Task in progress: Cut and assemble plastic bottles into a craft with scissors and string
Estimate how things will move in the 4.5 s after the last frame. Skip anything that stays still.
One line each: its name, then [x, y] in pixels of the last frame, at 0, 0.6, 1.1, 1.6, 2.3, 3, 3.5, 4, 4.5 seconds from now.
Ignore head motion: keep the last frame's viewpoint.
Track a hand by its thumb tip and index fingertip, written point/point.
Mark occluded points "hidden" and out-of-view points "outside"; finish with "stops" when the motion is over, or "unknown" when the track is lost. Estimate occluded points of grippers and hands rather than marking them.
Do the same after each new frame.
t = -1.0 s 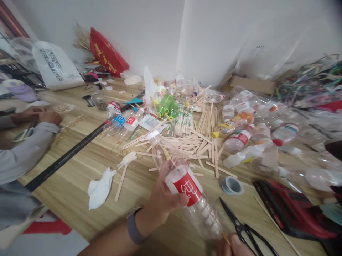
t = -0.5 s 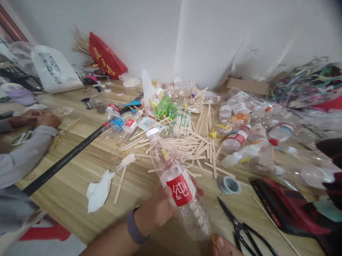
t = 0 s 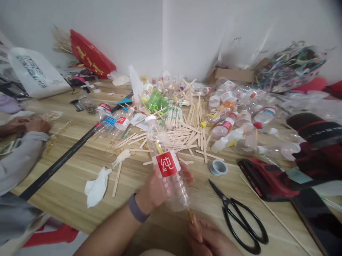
clear plastic bottle toy with red label: [168, 166] [170, 178] [150, 186] [139, 186] [153, 192] [151, 194] [141, 188] [140, 186] [157, 192]
white plastic pull ring on string: hidden [197, 177] [248, 213] [237, 210] [220, 205] [208, 201] [237, 217] [246, 221] [199, 219]
left hand: [156, 166]/[179, 160] [162, 171]/[178, 185] [143, 184]/[159, 186] [135, 183]/[149, 185] [150, 193]/[158, 192] [147, 189]/[157, 196] [134, 182]/[150, 188] [133, 181]/[150, 185] [154, 189]/[167, 184]
right hand: [189, 219]/[194, 244] [203, 174]/[199, 183] [254, 202]/[250, 217] unknown

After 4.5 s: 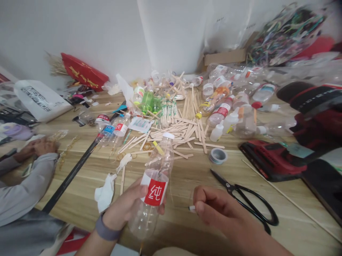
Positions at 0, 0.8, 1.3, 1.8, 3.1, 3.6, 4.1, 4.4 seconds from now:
clear plastic bottle toy with red label: [153, 188] [135, 174] [158, 185] [168, 191] [155, 190] [140, 184] [148, 187] [160, 194]
white plastic pull ring on string: [192, 208] [203, 200] [208, 196] hidden hidden hidden hidden hidden
left hand: [147, 186]/[164, 180] [125, 171]/[147, 166] [153, 185]/[166, 182] [164, 195]/[177, 189] [147, 193]/[164, 188] [132, 182]/[150, 185] [141, 188]/[156, 187] [155, 200]/[172, 190]

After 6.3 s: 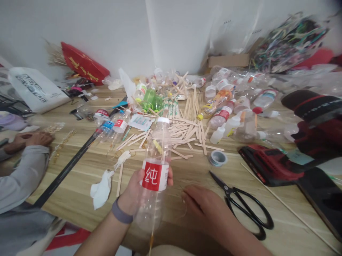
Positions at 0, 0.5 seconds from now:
clear plastic bottle toy with red label: [155, 176] [157, 159]
left hand: [144, 168]/[167, 163] [149, 163]/[159, 146]
right hand: [185, 193]/[184, 198] [172, 220]/[173, 240]

